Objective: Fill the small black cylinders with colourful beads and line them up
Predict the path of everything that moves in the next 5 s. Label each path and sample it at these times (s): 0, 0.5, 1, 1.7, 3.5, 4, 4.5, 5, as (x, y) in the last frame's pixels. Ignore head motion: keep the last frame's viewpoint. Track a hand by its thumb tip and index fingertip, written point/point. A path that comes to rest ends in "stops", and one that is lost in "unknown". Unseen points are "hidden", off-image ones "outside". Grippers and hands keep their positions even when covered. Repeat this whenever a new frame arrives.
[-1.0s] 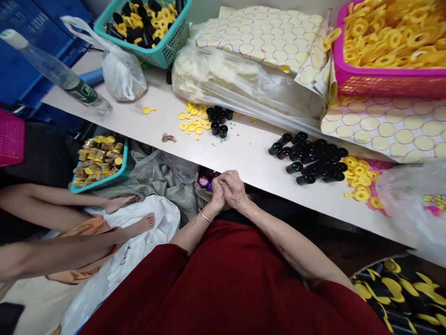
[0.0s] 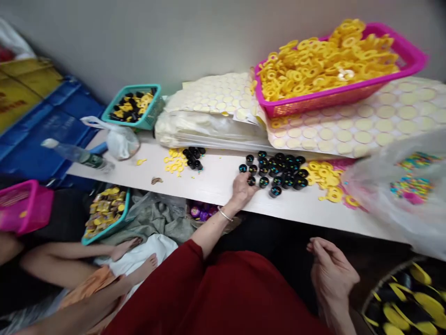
small black cylinder: hidden (184, 165) (174, 169) (179, 208) hidden (186, 208) (202, 202) (232, 194)
small black cylinder: (197, 165) (197, 165) (197, 165) (217, 162) stops
left hand: (256, 187)/(253, 178) (189, 167)/(186, 162) (181, 171)/(176, 167) (183, 213)/(184, 205) unknown
right hand: (311, 240)/(316, 239) (287, 227)/(290, 226) (218, 200)/(214, 202) (216, 165)/(216, 158) (177, 205)/(173, 209) (196, 185)/(194, 187) (216, 188)/(215, 190) (273, 222)/(272, 223)

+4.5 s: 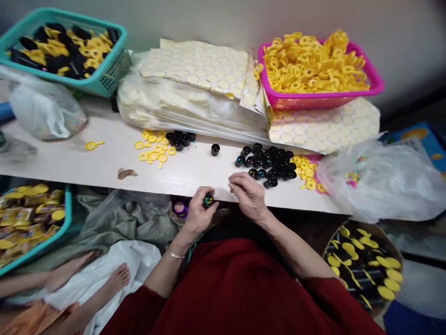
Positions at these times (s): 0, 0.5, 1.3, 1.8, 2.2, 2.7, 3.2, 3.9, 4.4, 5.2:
small black cylinder: (208, 199) (237, 188) (214, 174) (214, 174) (214, 174) (214, 172) (214, 174) (234, 153) stops
small black cylinder: (215, 149) (215, 149) (215, 149) (215, 149) (215, 149) (215, 149) (215, 149) (215, 149) (215, 149) (186, 182)
left hand: (218, 202)/(214, 191) (241, 193)/(238, 182) (207, 166)/(202, 158) (191, 153)/(192, 155) (205, 168)/(208, 171) (214, 173)/(216, 176) (215, 177)/(215, 166) (208, 145)/(214, 146) (205, 152)/(211, 142) (190, 188)/(189, 177)
right hand: (231, 184)/(228, 185) (281, 213)/(279, 215) (245, 199)/(243, 205) (194, 147)/(190, 147) (196, 145)/(191, 144) (220, 172)/(218, 175) (220, 171)/(214, 173) (243, 163)/(234, 165) unknown

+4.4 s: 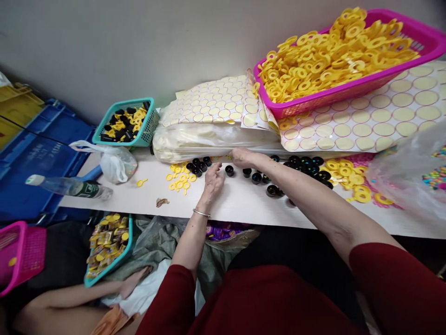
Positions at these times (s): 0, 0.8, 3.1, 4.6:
small black cylinder: (229, 170) (204, 208) hidden (233, 176)
left hand: (220, 176)/(224, 165) (208, 213)/(206, 202) (223, 221)/(220, 222) (241, 181)/(238, 177)

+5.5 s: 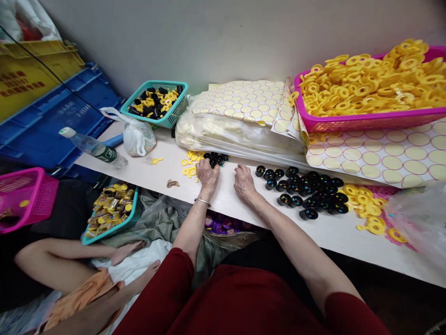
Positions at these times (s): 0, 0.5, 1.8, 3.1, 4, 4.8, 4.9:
small black cylinder: (213, 163) (221, 207) hidden (261, 183) hidden hidden hidden
small black cylinder: hidden hidden hidden hidden (211, 183) (198, 210) (198, 215)
small black cylinder: hidden hidden hidden hidden (237, 157) (248, 160) (248, 160)
left hand: (214, 165)/(211, 162) (223, 210)/(221, 203) (234, 221)/(229, 222) (221, 162)/(218, 164) (213, 183)/(211, 179) (205, 210)/(202, 203) (205, 216)/(202, 207)
right hand: (237, 177)/(230, 172) (232, 160)/(226, 156) (221, 226)/(221, 229) (238, 193)/(239, 195) (234, 159)/(235, 157) unknown

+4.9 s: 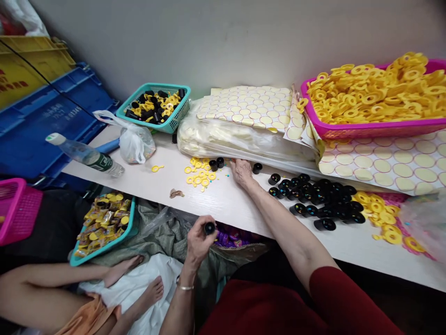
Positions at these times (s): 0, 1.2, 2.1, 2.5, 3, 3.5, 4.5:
small black cylinder: (208, 228) hidden (259, 180) (264, 175) (264, 175) (262, 175) (261, 186)
left hand: (215, 229)/(212, 219) (228, 225)/(225, 232) (265, 187)/(262, 176) (253, 174)/(255, 165) (261, 170)/(256, 174) (265, 178)/(264, 171) (236, 179)/(235, 178)

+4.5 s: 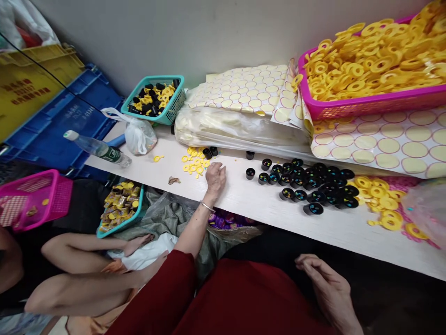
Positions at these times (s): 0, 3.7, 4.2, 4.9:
small black cylinder: (250, 154) (221, 198) (220, 214) (222, 212)
left hand: (227, 166)/(227, 166) (224, 200)/(226, 192) (223, 219)/(226, 209) (229, 217)/(227, 210)
right hand: (304, 264)/(304, 267) (235, 157)/(233, 155) (225, 194)/(221, 194) (223, 194)/(219, 194)

